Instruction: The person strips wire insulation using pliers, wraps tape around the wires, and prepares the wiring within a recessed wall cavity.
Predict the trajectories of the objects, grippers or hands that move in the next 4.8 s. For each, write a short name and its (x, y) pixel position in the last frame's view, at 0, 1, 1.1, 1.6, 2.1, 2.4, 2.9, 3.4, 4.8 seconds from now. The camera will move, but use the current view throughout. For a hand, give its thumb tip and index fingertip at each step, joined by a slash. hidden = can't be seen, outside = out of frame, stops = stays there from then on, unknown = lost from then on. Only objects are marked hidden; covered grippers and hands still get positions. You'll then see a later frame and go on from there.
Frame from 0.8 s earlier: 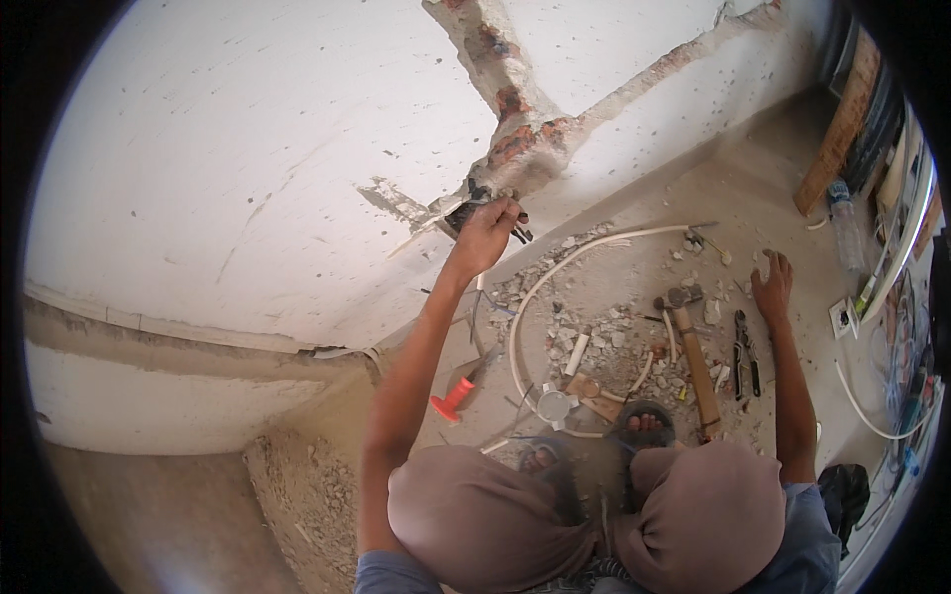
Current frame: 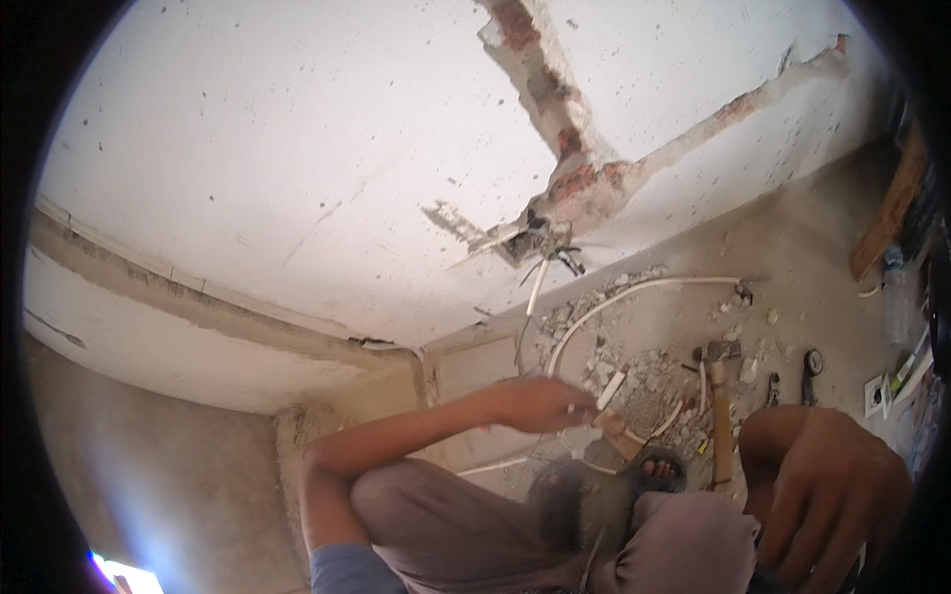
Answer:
left hand: (589, 418)/(590, 409) (517, 306)/(518, 293) (516, 307)/(516, 288) (542, 304)/(537, 295) (542, 317)/(522, 316) (521, 315)/(508, 311) (536, 297)/(530, 280) (528, 267)/(525, 265) (567, 259)/(544, 262)

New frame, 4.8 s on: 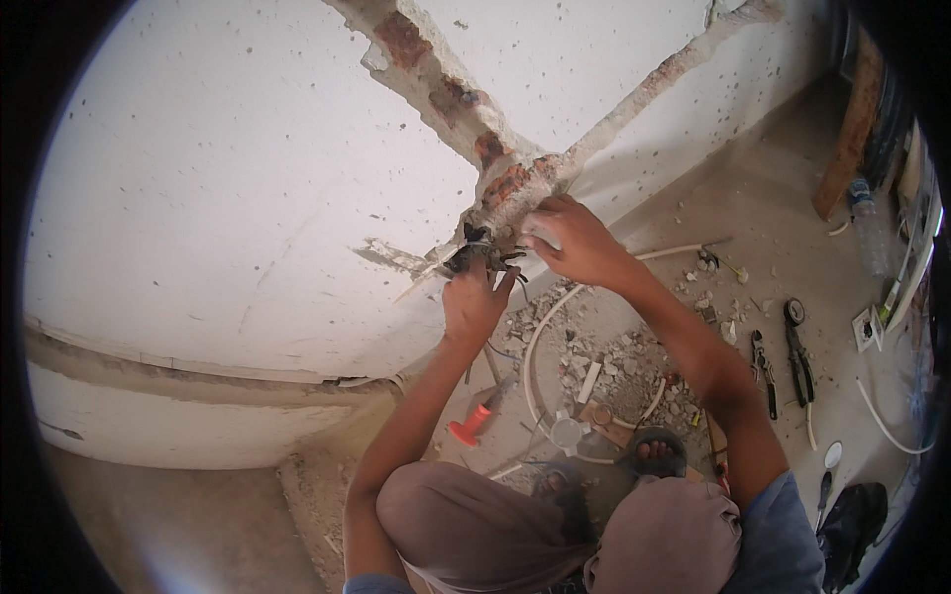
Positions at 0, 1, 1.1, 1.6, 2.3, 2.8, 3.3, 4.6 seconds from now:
white sheathed cable with stripped ends: (494, 306) (494, 306) (499, 310) (513, 300) (496, 310) (489, 311) (491, 308) (502, 308)
black taped electrical wires: (507, 264) (513, 268) (514, 268) (516, 263) (507, 275) (506, 278) (503, 279) (535, 274)
left hand: (511, 267)/(488, 275) (489, 263)/(479, 267) (486, 264)/(478, 267) (468, 276)/(478, 269) (467, 274)/(485, 274) (463, 271)/(483, 273) (461, 272)/(484, 278) (488, 281)/(500, 273)
right hand: (533, 240)/(537, 236) (554, 292)/(547, 283) (554, 291)/(547, 281) (545, 280)/(534, 260) (525, 289)/(523, 285) (522, 285)/(521, 284) (521, 293)/(512, 292) (528, 285)/(541, 284)

